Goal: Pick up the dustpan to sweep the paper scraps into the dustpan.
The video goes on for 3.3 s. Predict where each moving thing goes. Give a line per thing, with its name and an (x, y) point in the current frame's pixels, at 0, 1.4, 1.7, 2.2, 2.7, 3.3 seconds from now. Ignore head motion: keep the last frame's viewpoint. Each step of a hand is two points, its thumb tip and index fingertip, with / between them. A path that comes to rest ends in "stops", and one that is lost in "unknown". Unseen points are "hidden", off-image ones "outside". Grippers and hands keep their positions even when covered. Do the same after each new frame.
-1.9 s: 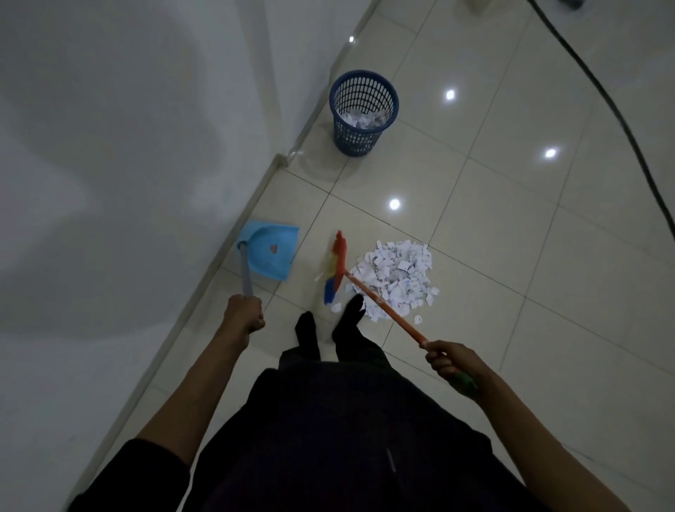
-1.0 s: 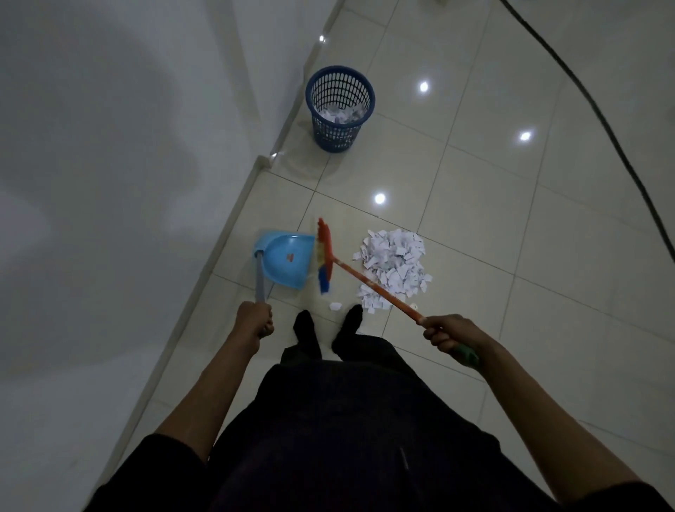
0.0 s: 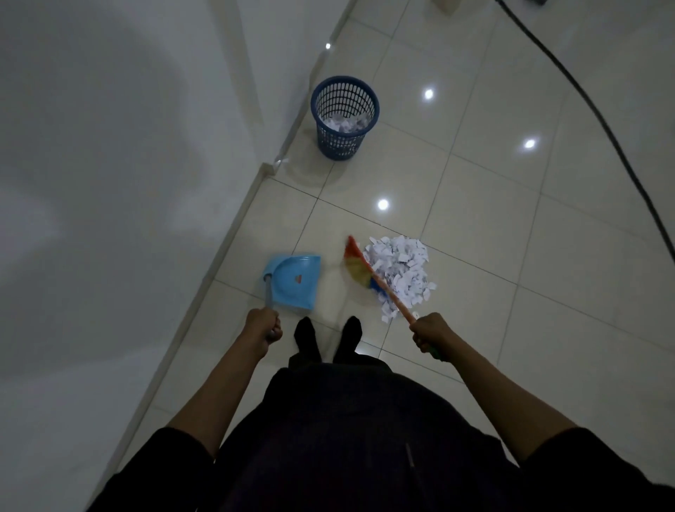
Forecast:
blue long-handled dustpan: (292, 282) (350, 240) (356, 234) (351, 236) (336, 247) (337, 253)
orange broom with multicolored bristles: (379, 281) (466, 226) (442, 220) (393, 234) (388, 243) (376, 261)
pile of white paper scraps: (400, 272) (415, 244) (418, 237) (399, 248) (381, 258) (389, 267)
left hand: (272, 322)/(277, 315) (318, 261)/(325, 250) (318, 255)/(322, 250) (322, 253)/(324, 245) (310, 254)/(311, 256) (322, 270)/(326, 268)
right hand: (415, 332)/(413, 336) (492, 266)/(490, 270) (468, 256)/(468, 258) (438, 274)/(437, 282) (439, 296)/(431, 297) (409, 309)/(407, 310)

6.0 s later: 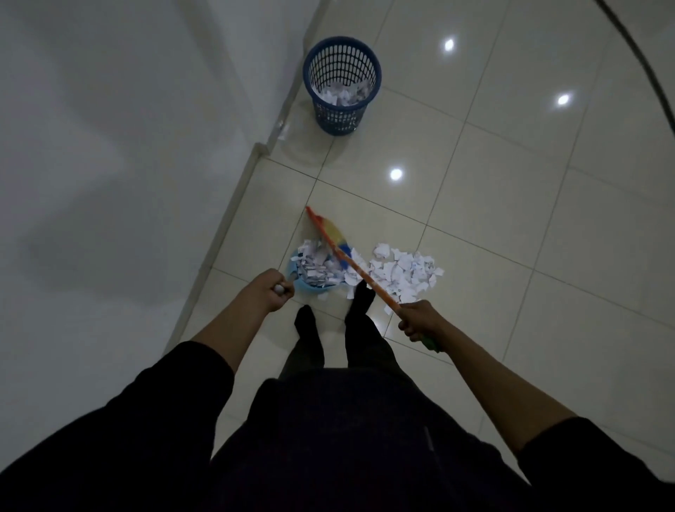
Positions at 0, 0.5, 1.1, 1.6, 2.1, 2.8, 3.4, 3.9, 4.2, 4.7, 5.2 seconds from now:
blue long-handled dustpan: (313, 270) (321, 229) (324, 130) (340, 11) outside outside outside outside outside outside outside
orange broom with multicolored bristles: (355, 268) (357, 231) (387, 141) (425, 54) (433, 10) (423, 57) (435, 56) (451, 48) (453, 41) (443, 72) (429, 77)
pile of white paper scraps: (371, 270) (406, 261) stops
left hand: (288, 278)/(287, 278) (282, 244)/(279, 240) (272, 149)/(274, 135) (290, 56)/(297, 34) (304, 19)/(316, 5) (304, 38)/(309, 44) (319, 36)/(316, 40) (323, 35)/(322, 42) (312, 20)/(315, 14) (281, 31)/(293, 29) (255, 93)/(266, 90)
right hand: (403, 314)/(401, 314) (407, 277)/(400, 287) (443, 195)/(432, 196) (476, 138)/(465, 136) (472, 104)/(463, 105) (463, 133)/(460, 134) (479, 142)/(477, 139) (485, 135)/(485, 132) (486, 137)/(484, 137) (468, 144)/(463, 150) (453, 128)/(450, 135)

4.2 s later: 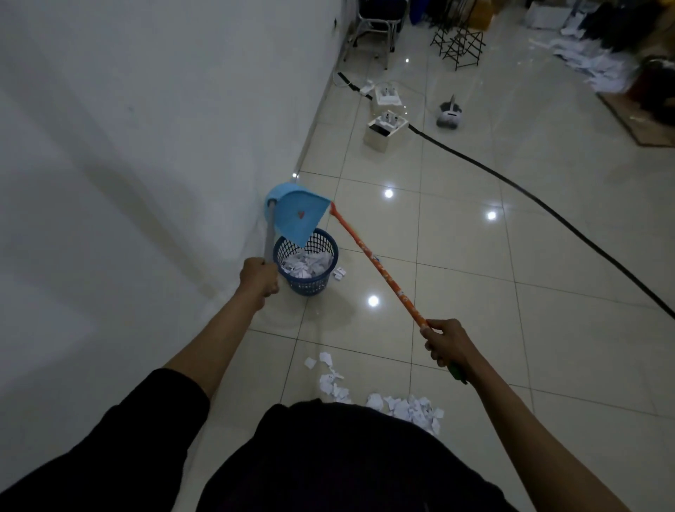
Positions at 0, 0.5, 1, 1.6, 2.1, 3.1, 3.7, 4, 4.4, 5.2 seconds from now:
blue long-handled dustpan: (295, 212) (286, 229) (279, 266) (284, 309) (279, 334) (290, 406) (305, 502) outside outside outside
orange broom with multicolored bristles: (378, 264) (377, 280) (368, 281) (358, 276) (356, 280) (341, 338) (393, 449) (404, 479) (426, 484) outside
pile of white paper scraps: (404, 410) (404, 410) (404, 410) (404, 410) (404, 410) (404, 410) (406, 447) (402, 468) (400, 496) (400, 496)
left hand: (270, 272)/(272, 271) (247, 294)/(256, 292) (228, 349)/(237, 346) (224, 378)/(231, 371) (246, 382)/(252, 383) (258, 462)/(264, 458) outside outside outside outside
right hand: (424, 330)/(424, 324) (413, 331)/(411, 334) (398, 315)/(397, 321) (389, 296)/(393, 296) (381, 295)/(383, 296) (379, 354)/(382, 359) (474, 466)/(473, 465) outside outside outside

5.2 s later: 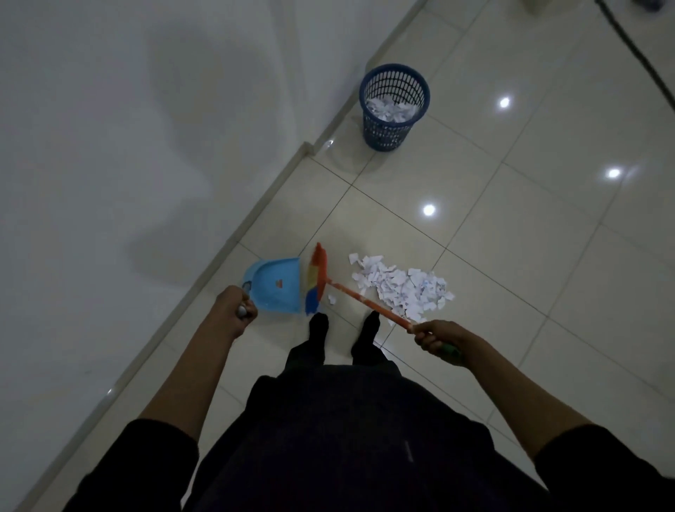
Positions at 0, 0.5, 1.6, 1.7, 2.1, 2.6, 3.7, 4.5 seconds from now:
blue long-handled dustpan: (273, 286) (297, 286) (360, 263) (360, 262) (361, 263) (380, 266) (374, 269) (343, 252)
orange broom with multicolored bristles: (351, 293) (383, 278) (428, 249) (432, 258) (443, 275) (449, 289) (416, 285) (371, 265)
pile of white paper scraps: (403, 288) (411, 288) (418, 274) (420, 277) (420, 281) (424, 286) (393, 283) (351, 253)
left hand: (242, 309)/(249, 295) (266, 305)/(274, 288) (308, 261)/(317, 264) (310, 264)/(318, 266) (320, 257)/(328, 258) (342, 248)/(351, 250) (343, 260)/(347, 257) (304, 261)/(309, 245)
right hand: (415, 332)/(412, 334) (435, 332)/(433, 337) (473, 311)/(474, 305) (484, 320)/(484, 313) (499, 343)/(497, 334) (472, 354)/(469, 359) (433, 347)/(426, 352) (403, 330)/(396, 334)

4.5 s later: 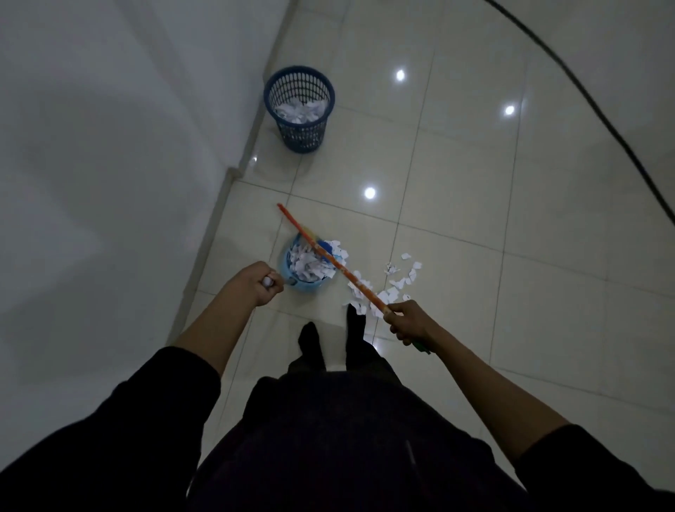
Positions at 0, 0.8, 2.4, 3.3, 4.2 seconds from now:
blue long-handled dustpan: (307, 263) (242, 135) outside outside outside
orange broom with multicolored bristles: (337, 265) (306, 143) (347, 22) (360, 65) (360, 102)
pile of white paper scraps: (314, 261) (250, 131) outside (299, 107) (299, 107)
left hand: (272, 286)/(270, 268) (199, 174)/(196, 159) (259, 53)/(248, 58) (243, 76)/(240, 76) (217, 86)/(215, 95)
right hand: (390, 315)/(384, 321) (378, 211)/(369, 204) (390, 89)/(388, 100) (395, 126)/(395, 130) (390, 147)/(389, 154)

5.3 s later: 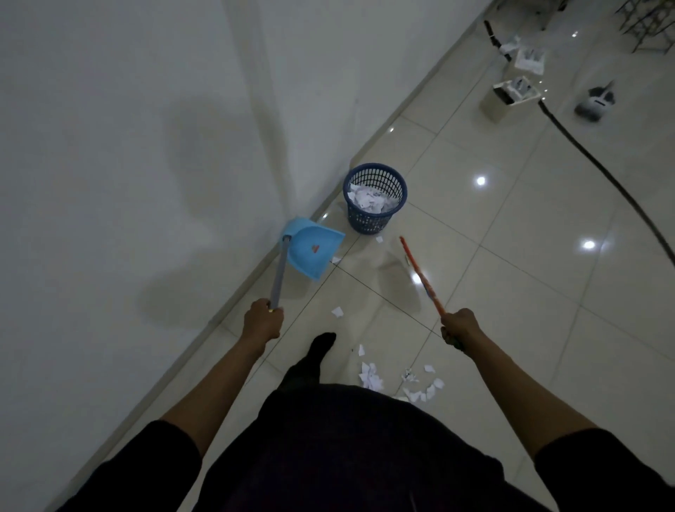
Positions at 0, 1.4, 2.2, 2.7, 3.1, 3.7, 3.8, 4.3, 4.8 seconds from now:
blue long-handled dustpan: (310, 247) (282, 247) (280, 259) (279, 256) (280, 252) (272, 295) (277, 301) (302, 338) (301, 363)
orange broom with multicolored bristles: (425, 283) (336, 205) (335, 196) (324, 208) (317, 205) (346, 270) (360, 288) (412, 376) (371, 320)
left hand: (279, 311)/(277, 315) (254, 278)/(264, 275) (256, 284)/(267, 286) (254, 284)/(264, 281) (251, 290)/(260, 284) (244, 324)/(257, 314) (251, 330)/(258, 320) (262, 374)/(270, 363) (259, 386)/(275, 380)
right hand: (448, 322)/(446, 327) (358, 236)/(358, 241) (346, 224)/(351, 227) (352, 226)/(352, 233) (335, 223)/(337, 224) (382, 290)/(382, 283) (398, 307)/(397, 300) (460, 388)/(461, 378) (399, 351)/(405, 346)

